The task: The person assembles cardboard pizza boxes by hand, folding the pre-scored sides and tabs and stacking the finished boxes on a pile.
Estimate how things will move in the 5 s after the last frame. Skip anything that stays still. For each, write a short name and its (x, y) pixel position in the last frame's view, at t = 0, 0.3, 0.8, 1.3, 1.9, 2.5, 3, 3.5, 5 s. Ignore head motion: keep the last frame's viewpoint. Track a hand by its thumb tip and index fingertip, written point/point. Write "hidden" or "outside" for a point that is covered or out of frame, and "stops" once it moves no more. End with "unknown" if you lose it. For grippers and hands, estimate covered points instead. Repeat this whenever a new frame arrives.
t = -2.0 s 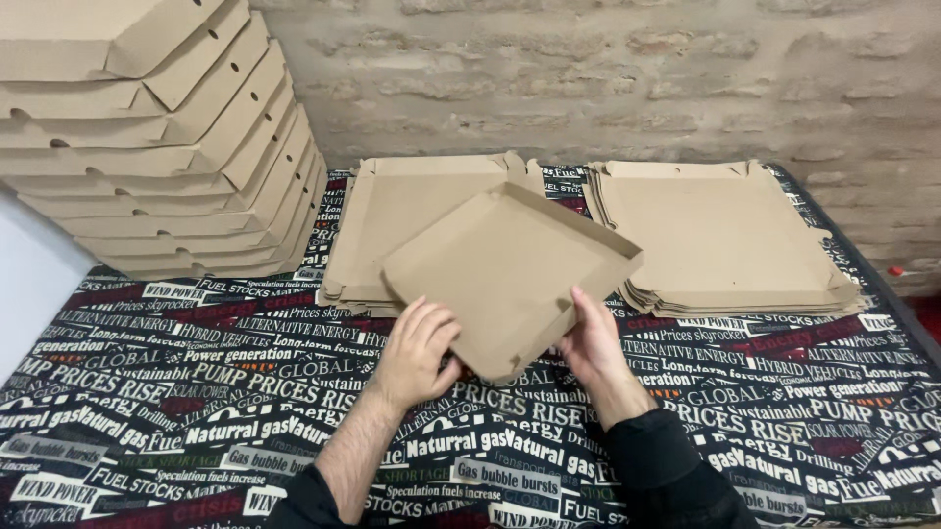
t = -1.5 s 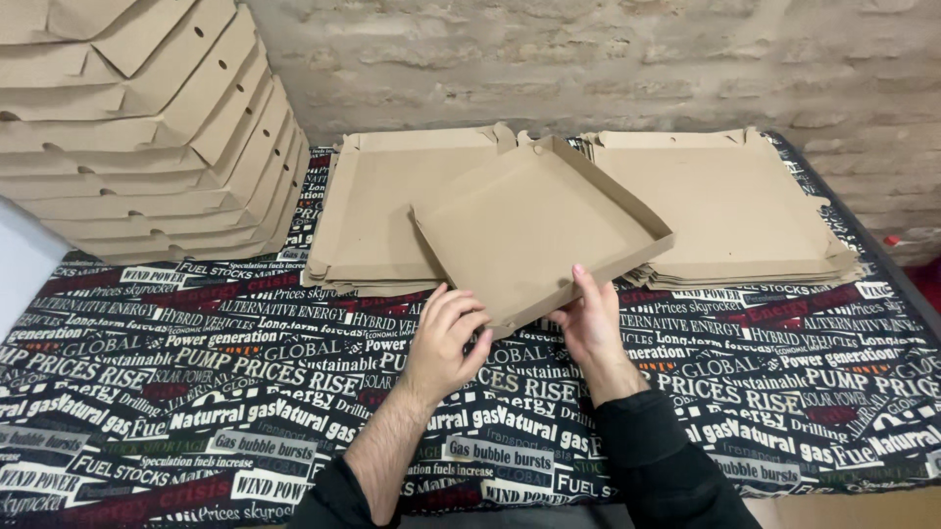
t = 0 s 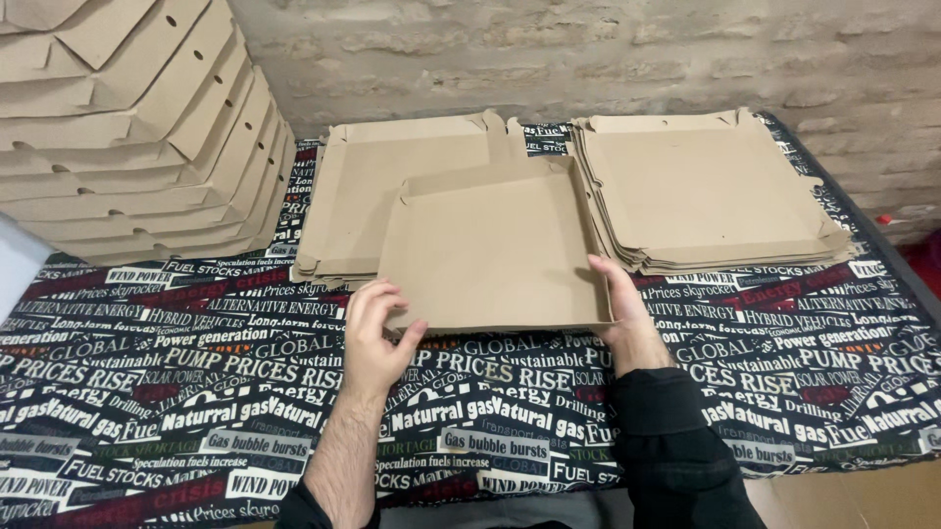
cardboard pizza box base: (496, 250) (443, 257) stops
cardboard pizza box lid: (706, 187) (706, 187) (706, 187) (706, 187) (700, 180) (727, 156) (746, 236) (747, 239) (600, 263)
left hand: (427, 319)/(404, 310) (371, 307)/(349, 312) (423, 333)/(399, 332) (420, 338)/(398, 340) (418, 338)/(397, 345) (443, 346)/(424, 344) (628, 277)/(616, 256) (640, 266)/(638, 255) (439, 286)/(426, 272)
right hand: (594, 261)/(584, 255) (536, 261)/(540, 259) (560, 255)/(565, 252) (655, 259)/(676, 254) (670, 260)/(680, 264) (728, 184)/(732, 186) (718, 259)/(725, 251) (702, 263)/(708, 259) (756, 272)/(718, 264)

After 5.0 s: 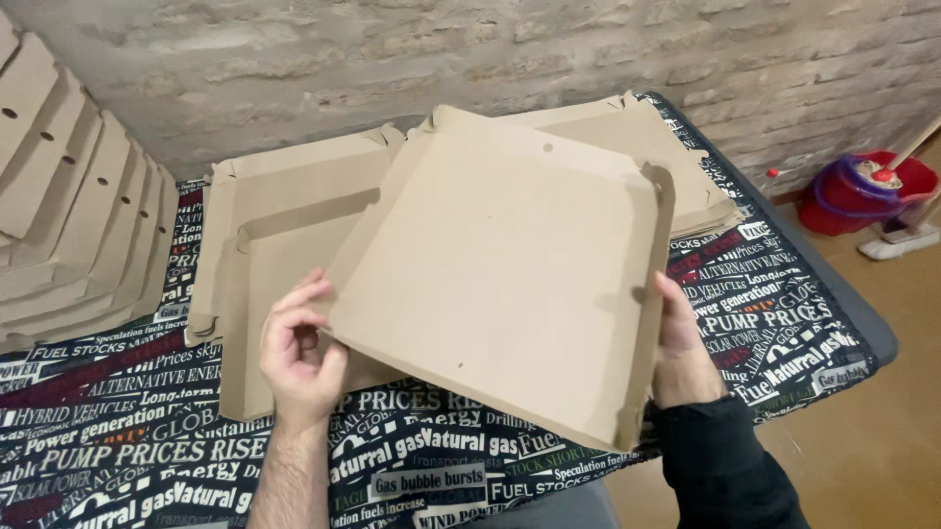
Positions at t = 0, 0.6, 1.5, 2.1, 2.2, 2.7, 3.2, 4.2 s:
cardboard pizza box lid: (503, 276) (505, 214) (515, 205) (489, 203) (477, 201) (449, 257) (468, 233) (512, 221)
left hand: (341, 329)/(321, 320) (481, 347)/(476, 339) (472, 331)/(468, 329) (429, 309)/(384, 282) (420, 304)/(375, 281) (295, 309)/(289, 284) (314, 304)/(292, 286) (499, 339)/(496, 338)
right hand: (649, 260)/(617, 256) (574, 253)/(572, 244) (577, 258)/(576, 249) (576, 258)/(569, 240) (569, 259)/(559, 238) (638, 247)/(565, 223) (571, 248)/(546, 242) (569, 254)/(560, 244)

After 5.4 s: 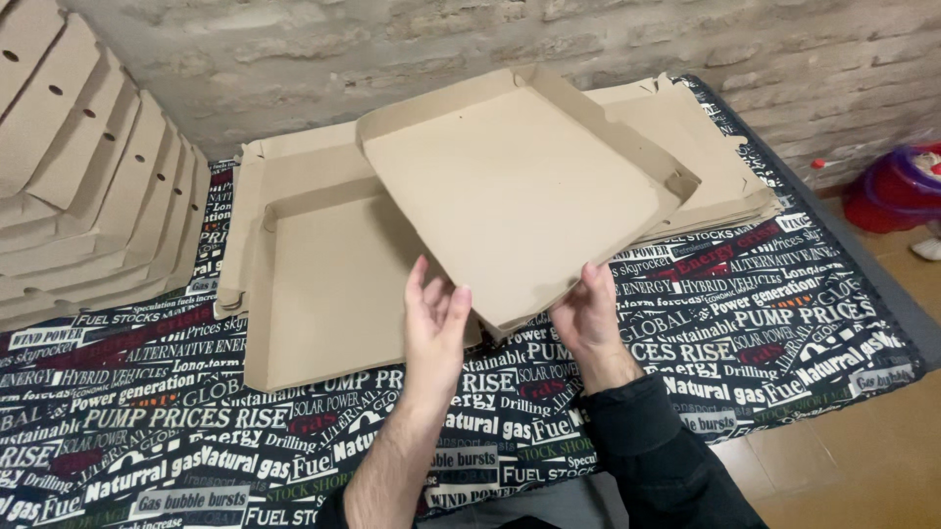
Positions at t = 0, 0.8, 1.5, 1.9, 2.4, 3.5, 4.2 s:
cardboard pizza box lid: (522, 198) (451, 273) (517, 212) (520, 211) (530, 196) (516, 101) (477, 115)
left hand: (464, 292)/(420, 265) (302, 301)/(301, 283) (519, 356)/(516, 351) (512, 350)/(509, 352) (521, 350)/(515, 336) (317, 382)/(290, 375) (310, 383)/(296, 363)
right hand: (587, 254)/(584, 222) (582, 244)/(553, 241) (598, 239)/(586, 228) (605, 241)/(589, 226) (612, 236)/(602, 233) (558, 106)/(561, 96) (516, 112)/(519, 95)

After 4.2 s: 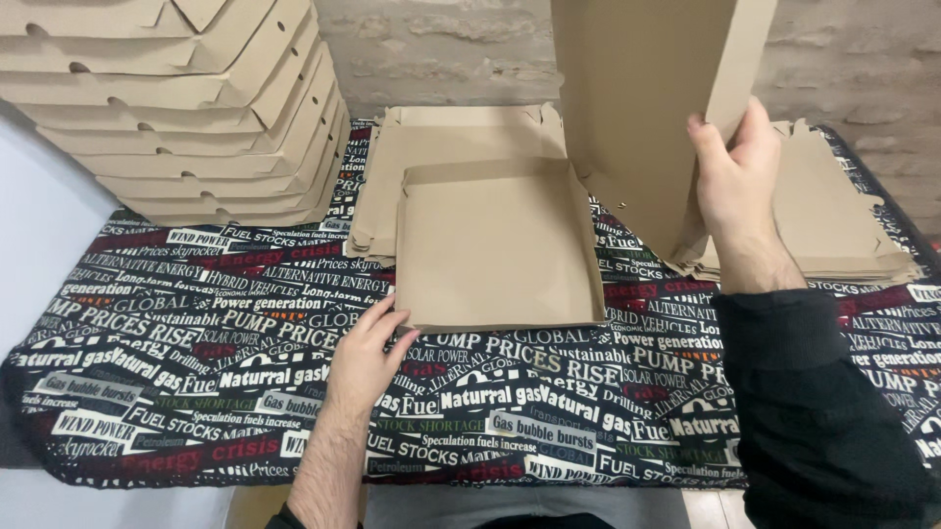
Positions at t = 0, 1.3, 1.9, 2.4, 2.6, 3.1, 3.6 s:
cardboard pizza box lid: (654, 118) (490, 237) stops
left hand: (416, 335)/(406, 313) (414, 336)/(394, 311) (410, 339)/(407, 294) (410, 341)/(403, 296) (412, 342)/(402, 298) (409, 341)/(404, 296) (407, 317)/(392, 286)
right hand: (698, 120)/(704, 105) (501, 314)/(482, 272) (496, 332)/(495, 277) (599, 285)/(601, 300) (595, 328)/(596, 307) (608, 307)/(607, 296) (593, 284)/(591, 277)

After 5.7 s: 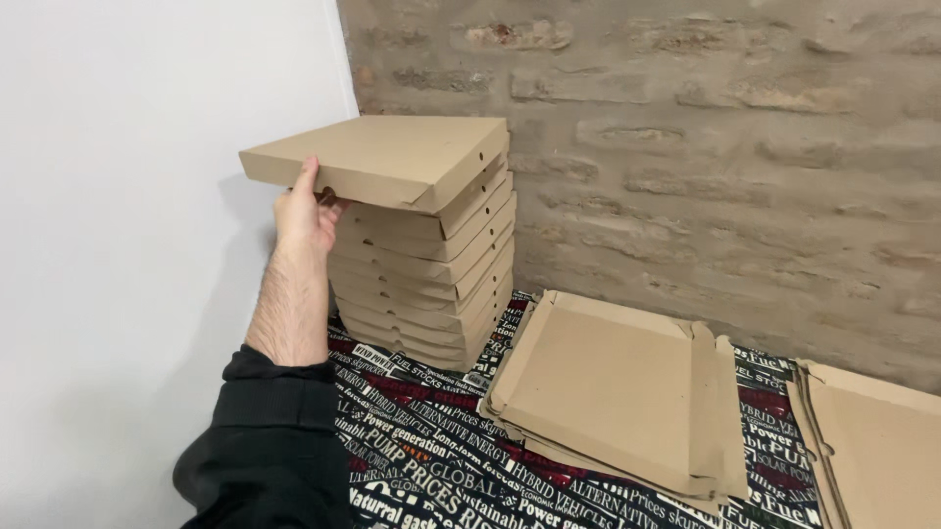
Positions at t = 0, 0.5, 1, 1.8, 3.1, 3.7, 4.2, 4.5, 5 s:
cardboard pizza box lid: (385, 154) (403, 145) (411, 161) hidden hidden hidden hidden hidden hidden
cardboard pizza box base: (613, 389) (613, 389) (613, 389) (619, 390) (754, 505) (784, 513) (799, 513) (789, 501) (737, 489)
left hand: (313, 147)/(304, 174) (383, 168)/(328, 171) (584, 360)/(580, 327) (646, 467)/(648, 463) outside outside outside outside (620, 506)/(620, 474)

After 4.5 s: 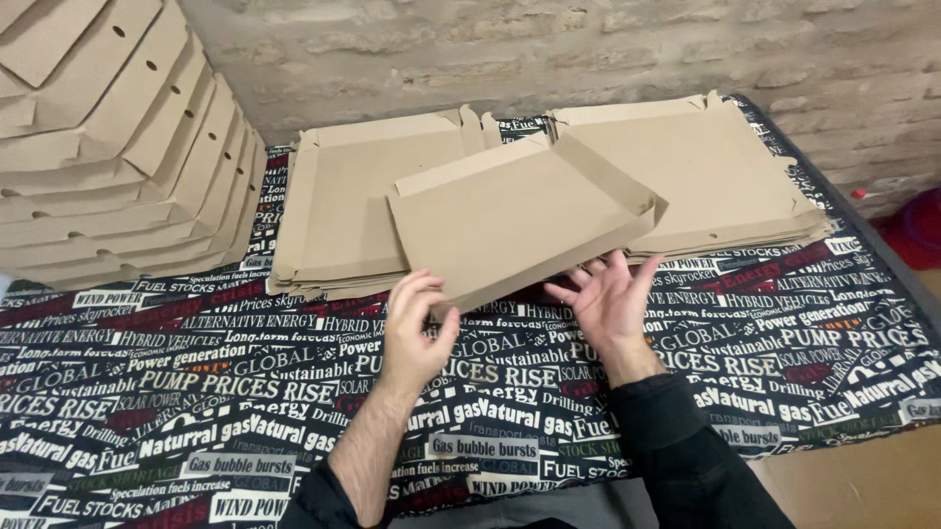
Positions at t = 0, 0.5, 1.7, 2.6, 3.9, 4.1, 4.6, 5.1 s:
cardboard pizza box base: (522, 217) (495, 230) (515, 205) (524, 234) (505, 254) (474, 258) (422, 274) (416, 283)
left hand: (453, 308)/(449, 303) (406, 291)/(394, 265) (512, 333)/(509, 329) (427, 312)/(425, 308) (370, 279)/(351, 267) (347, 299)/(335, 284) (287, 271)/(294, 279) (308, 282)/(294, 274)
right hand: (661, 256)/(601, 236) (606, 247)/(585, 245) (555, 274)/(570, 249) (671, 245)/(611, 232) (601, 251)/(588, 239) (575, 259)/(569, 237) (582, 252)/(569, 238) (516, 307)/(521, 295)

